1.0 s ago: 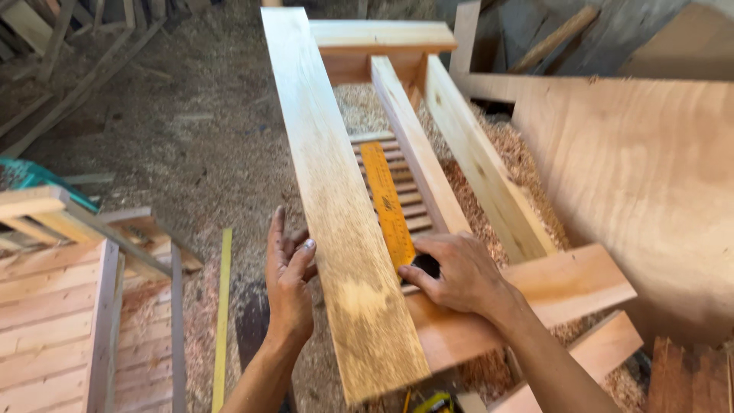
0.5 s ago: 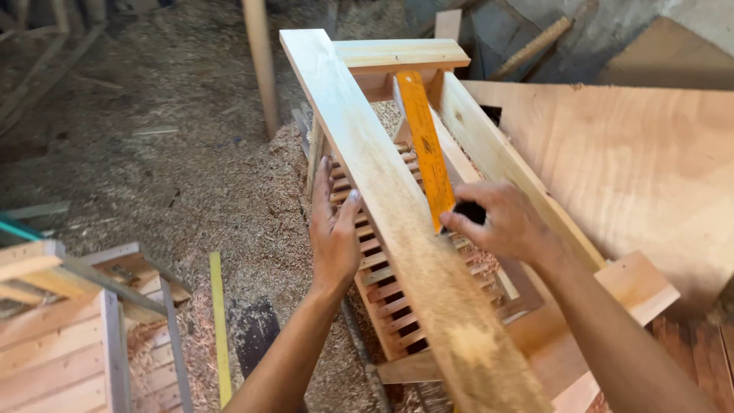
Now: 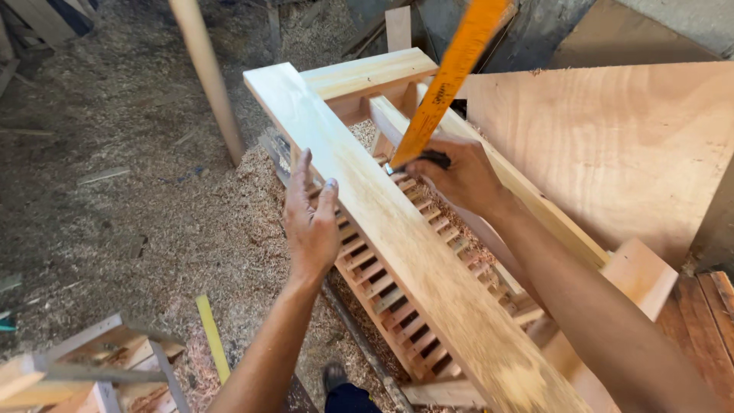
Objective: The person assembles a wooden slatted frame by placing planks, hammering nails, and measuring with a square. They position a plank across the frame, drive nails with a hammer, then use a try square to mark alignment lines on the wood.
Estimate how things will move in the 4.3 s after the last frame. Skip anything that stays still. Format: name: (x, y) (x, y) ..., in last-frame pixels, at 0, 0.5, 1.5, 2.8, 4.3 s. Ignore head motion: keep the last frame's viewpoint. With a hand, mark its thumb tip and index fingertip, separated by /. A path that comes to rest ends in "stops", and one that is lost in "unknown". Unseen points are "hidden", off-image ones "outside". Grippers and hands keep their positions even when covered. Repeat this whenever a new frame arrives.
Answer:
long pale wooden plank: (396, 229) (365, 214) (325, 194) (314, 188) (316, 190)
yellow try square with black handle: (442, 94) (385, 170) (369, 172) (354, 183) (356, 175)
left hand: (331, 183)/(304, 151) (317, 116)/(300, 76) (307, 133)/(282, 81) (299, 127)/(279, 81) (296, 136)/(277, 83)
right hand: (410, 169)/(406, 154) (379, 118)/(383, 114) (349, 131)/(354, 127) (333, 137)/(340, 137) (337, 135)/(343, 133)

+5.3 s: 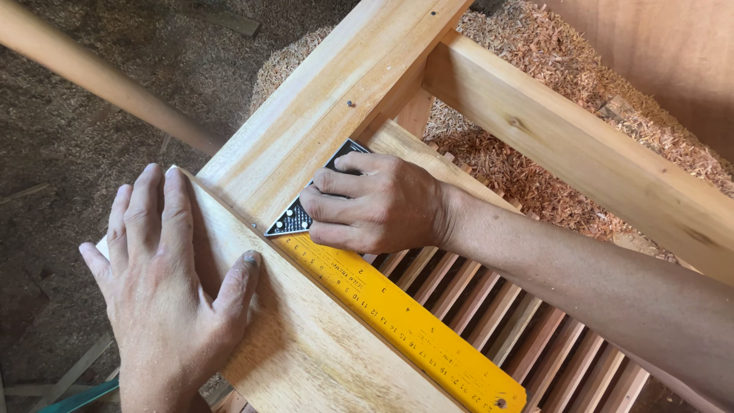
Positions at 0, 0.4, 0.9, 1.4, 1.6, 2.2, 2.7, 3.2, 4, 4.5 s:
long pale wooden plank: (321, 350) (313, 342) (311, 339) (303, 345) (305, 344) (336, 339) (358, 327) (355, 320) (370, 334) (373, 337)
yellow try square with black handle: (384, 307) (380, 300) (382, 302) (378, 304) (380, 305) (385, 296) (392, 278) (390, 272) stops
left hand: (254, 260)/(170, 178) (238, 239)/(136, 159) (225, 223)/(165, 172) (223, 229)/(162, 177) (222, 232)/(160, 179) (226, 220)/(167, 169) (233, 201)/(177, 155) stops
right hand: (322, 233)/(331, 225) (325, 231)/(337, 224) (323, 227)/(337, 222) (318, 229)/(332, 222) (319, 230)/(331, 223) (323, 221)/(336, 215) (330, 205)/(334, 196) (333, 208)/(332, 193) (325, 202)/(334, 195) (326, 202)/(328, 196)

